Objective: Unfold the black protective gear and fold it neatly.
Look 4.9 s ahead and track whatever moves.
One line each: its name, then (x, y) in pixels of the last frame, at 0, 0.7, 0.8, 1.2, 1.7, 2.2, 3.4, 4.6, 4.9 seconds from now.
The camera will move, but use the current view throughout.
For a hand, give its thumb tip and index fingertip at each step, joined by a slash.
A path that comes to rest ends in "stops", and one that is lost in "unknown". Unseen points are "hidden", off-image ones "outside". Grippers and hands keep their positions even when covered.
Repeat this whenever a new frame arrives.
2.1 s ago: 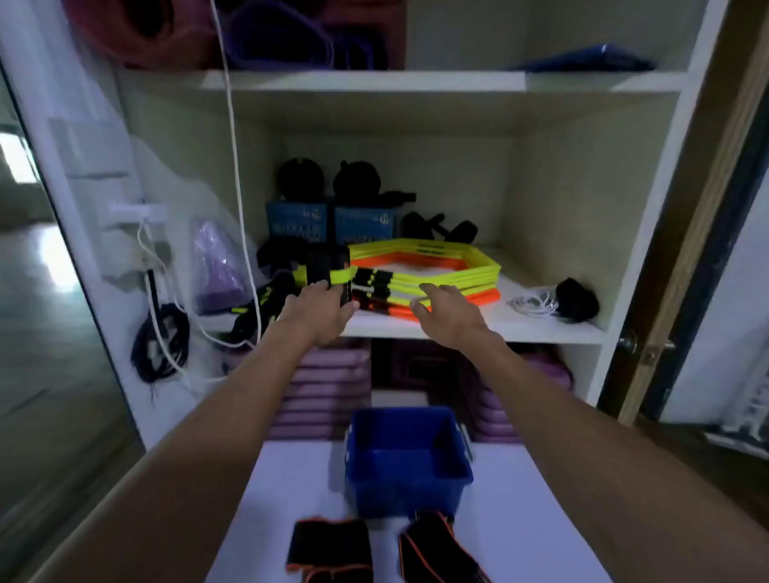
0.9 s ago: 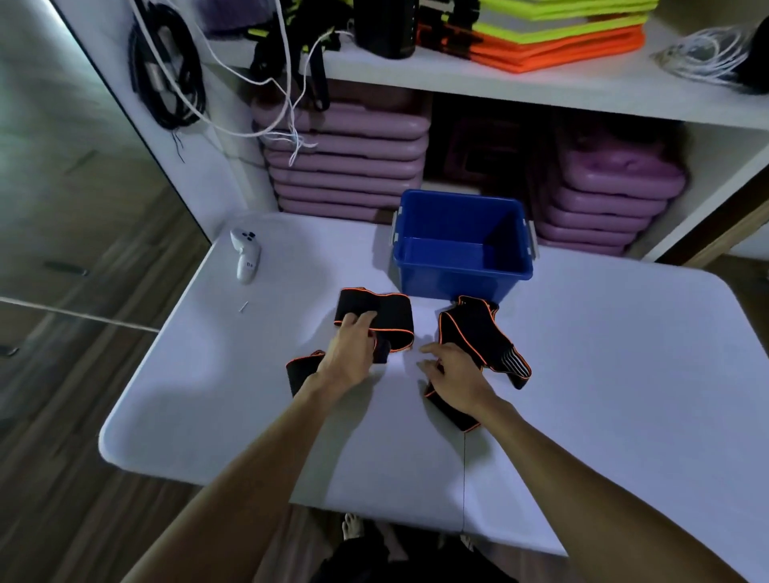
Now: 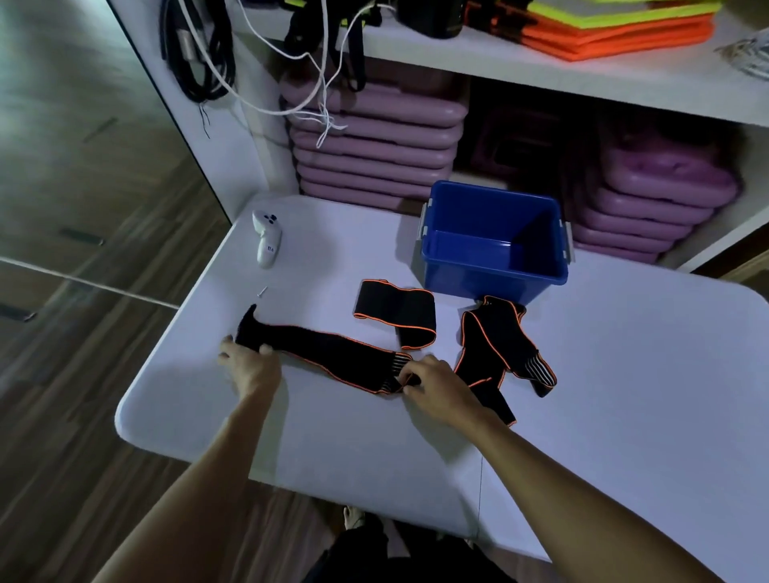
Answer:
black wrap with orange trim: (327, 353) (367, 399) (368, 400) (365, 378) (368, 345) (351, 363) (373, 372) hidden hidden
black wrap with orange trim: (399, 309) (399, 309) (399, 309) (399, 309) (399, 309) (399, 309) (399, 307) (345, 346) (347, 350)
left hand: (263, 351)/(238, 343) (357, 359)/(352, 348) (393, 362)/(388, 335) (382, 304)/(396, 300) (311, 268)/(321, 275) (303, 324)/(297, 301) (369, 330)/(382, 321) (286, 301)/(272, 288) (290, 295)/(274, 293)
right hand: (407, 388)/(401, 377) (451, 358)/(434, 348) (443, 348)/(425, 338) (413, 341)/(435, 304) (387, 370)/(385, 369) (388, 392)/(389, 366) (470, 340)/(462, 330) (396, 416)/(392, 385) (392, 440)/(392, 405)

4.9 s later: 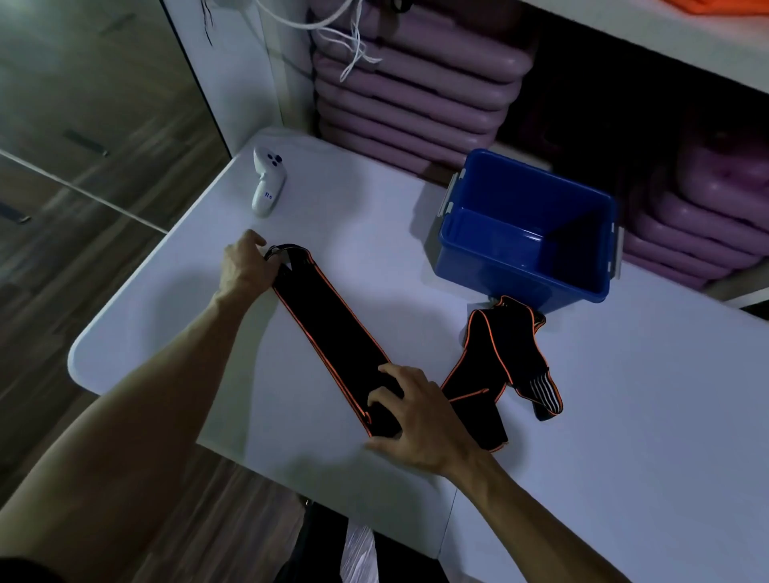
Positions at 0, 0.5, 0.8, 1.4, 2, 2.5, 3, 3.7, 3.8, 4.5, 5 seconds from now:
black wrap with orange trim: (332, 331) (342, 336) (346, 345) (346, 345) (345, 344) (340, 345) (337, 345) (338, 360) stops
left hand: (281, 253)/(263, 247) (284, 261)/(265, 247) (337, 314)/(315, 284) (335, 328)/(315, 294) (335, 329)/(316, 296) (334, 324)/(316, 291) (349, 360)/(343, 331) (322, 365)/(309, 332) (321, 352)/(300, 319) (362, 434)/(359, 410) (355, 465)/(349, 446)
right hand: (364, 443)/(372, 401) (371, 442)/(382, 403) (376, 442)/(384, 402) (381, 442)/(391, 411) (378, 413)/(378, 381) (370, 441)/(377, 407) (369, 460)/(374, 419) (397, 448)/(368, 433) (397, 452)/(369, 439) (390, 456)/(376, 433) (389, 451)/(377, 431)

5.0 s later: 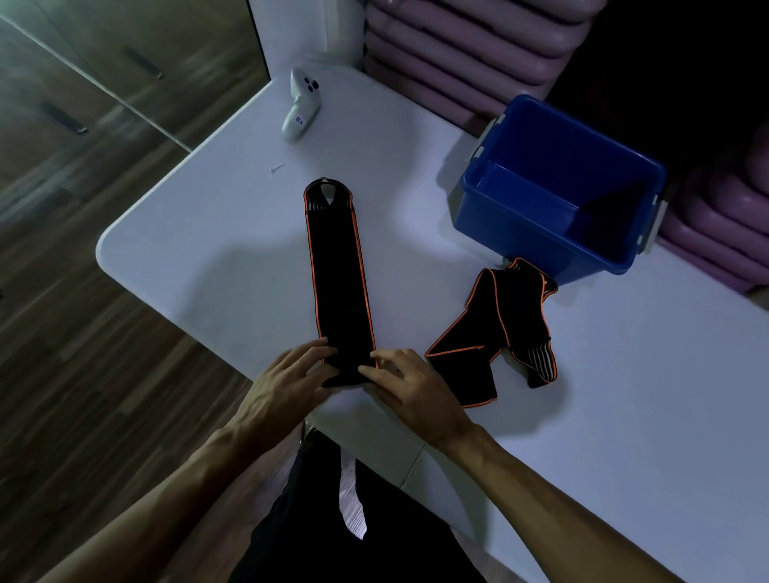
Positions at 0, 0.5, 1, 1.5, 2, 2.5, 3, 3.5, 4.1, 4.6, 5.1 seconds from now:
black wrap with orange trim: (339, 284) (340, 283) (338, 281) (337, 279) (334, 271) (331, 263) (333, 264) (333, 268) (337, 265) (335, 259) (334, 258)
left hand: (337, 384)/(336, 370) (344, 387)/(344, 370) (342, 361)/(333, 357) (338, 350)/(325, 358) (333, 353)/(331, 335) (325, 334)/(325, 317) (319, 294)/(329, 281) (338, 267)/(350, 243) (320, 226)/(365, 221) (316, 231)/(361, 217) (309, 232)/(335, 215)
right hand: (372, 380)/(365, 361) (367, 375)/(364, 361) (366, 353)/(363, 352) (369, 371)/(360, 341) (364, 346)/(360, 331) (358, 323)/(354, 315) (352, 336)/(350, 309) (353, 336)/(349, 312) (353, 332)/(348, 310) (352, 316)/(348, 295) (349, 335)/(342, 300)

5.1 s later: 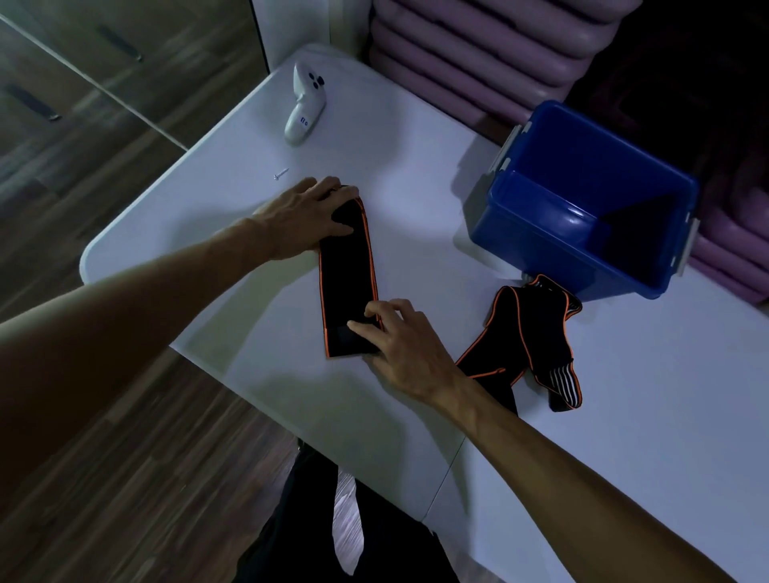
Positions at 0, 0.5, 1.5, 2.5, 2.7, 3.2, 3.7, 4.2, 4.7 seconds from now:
black wrap with orange trim: (347, 275) (346, 272) (346, 266) (345, 256) (344, 251) (343, 243) (343, 239) (342, 236) (338, 246)
left hand: (319, 246)/(347, 228) (331, 280)/(352, 259) (356, 250)/(349, 230) (334, 232)/(339, 224) (330, 277)/(332, 267) (335, 280)/(335, 264) (328, 256)/(321, 248) (333, 275)/(326, 245) (320, 240)/(310, 263)
right hand: (365, 360)/(357, 321) (366, 350)/(355, 316) (356, 308)/(344, 296) (362, 320)/(353, 282) (362, 311)/(352, 276) (359, 278)/(361, 267) (363, 264)/(364, 249) (360, 275)/(366, 242) (357, 237)/(369, 246)

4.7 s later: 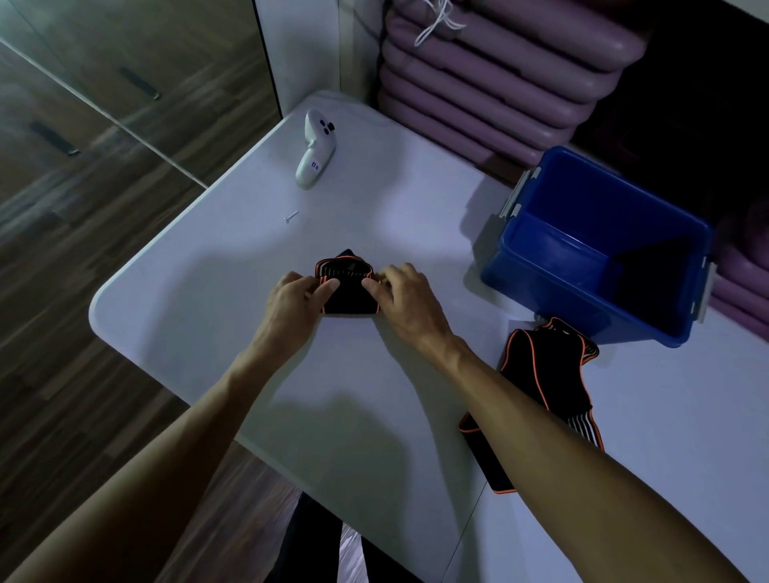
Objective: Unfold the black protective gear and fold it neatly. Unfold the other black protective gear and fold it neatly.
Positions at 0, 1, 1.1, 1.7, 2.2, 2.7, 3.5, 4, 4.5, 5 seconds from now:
black wrap with orange trim: (347, 287) (426, 298) (462, 303) (496, 296) stops
black wrap with orange trim: (490, 453) (490, 453) (490, 453) (490, 453) (592, 474) (616, 503) (550, 442) (588, 470) stops
black wrap with orange trim: (559, 377) (559, 377) (559, 377) (559, 377) (549, 383) (544, 391) (522, 395) (527, 383) (530, 389) (453, 350)
left hand: (330, 283)/(319, 305) (405, 305)/(406, 285) (440, 306)/(443, 292) (463, 316)/(480, 275) (524, 478)/(527, 464) (460, 461)/(475, 460) (379, 380)/(402, 362) (494, 376)/(512, 321) (471, 377)/(457, 364) (374, 316)/(359, 308)
right hand: (367, 280)/(378, 288) (432, 319)/(440, 304) (470, 326)/(478, 315) (511, 347)/(542, 315) (599, 457)/(608, 443) (620, 474)/(618, 450) (543, 453)/(547, 415) (581, 453)/(566, 400) (630, 441)/(634, 397) (577, 366)/(573, 348)

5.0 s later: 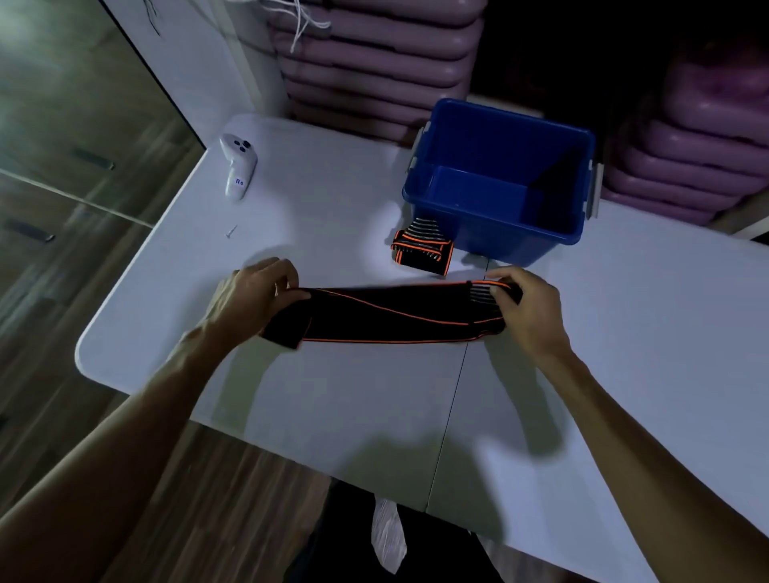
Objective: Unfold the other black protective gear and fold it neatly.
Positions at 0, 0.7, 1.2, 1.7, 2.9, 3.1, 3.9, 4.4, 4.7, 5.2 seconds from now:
black wrap with orange trim: (394, 307) (391, 297) (392, 313) (386, 335) (316, 316) (317, 317) (324, 311) (324, 313) (326, 314) (317, 312)
left hand: (307, 292)/(291, 289) (286, 289)/(300, 286) (294, 291)/(287, 274) (301, 373)/(296, 350) (303, 350)/(299, 373) (284, 278)/(276, 270) (317, 261)/(299, 233) (329, 293)/(312, 264) (324, 289)/(311, 258) (324, 320)/(315, 294)
right hand: (496, 287)/(489, 274) (504, 294)/(490, 290) (508, 315)/(510, 305) (489, 268)/(481, 253) (343, 305)/(341, 291) (331, 361)/(352, 320) (344, 408)/(359, 339) (343, 408)/(359, 349) (346, 416)/(360, 354) (351, 409)/(358, 350)

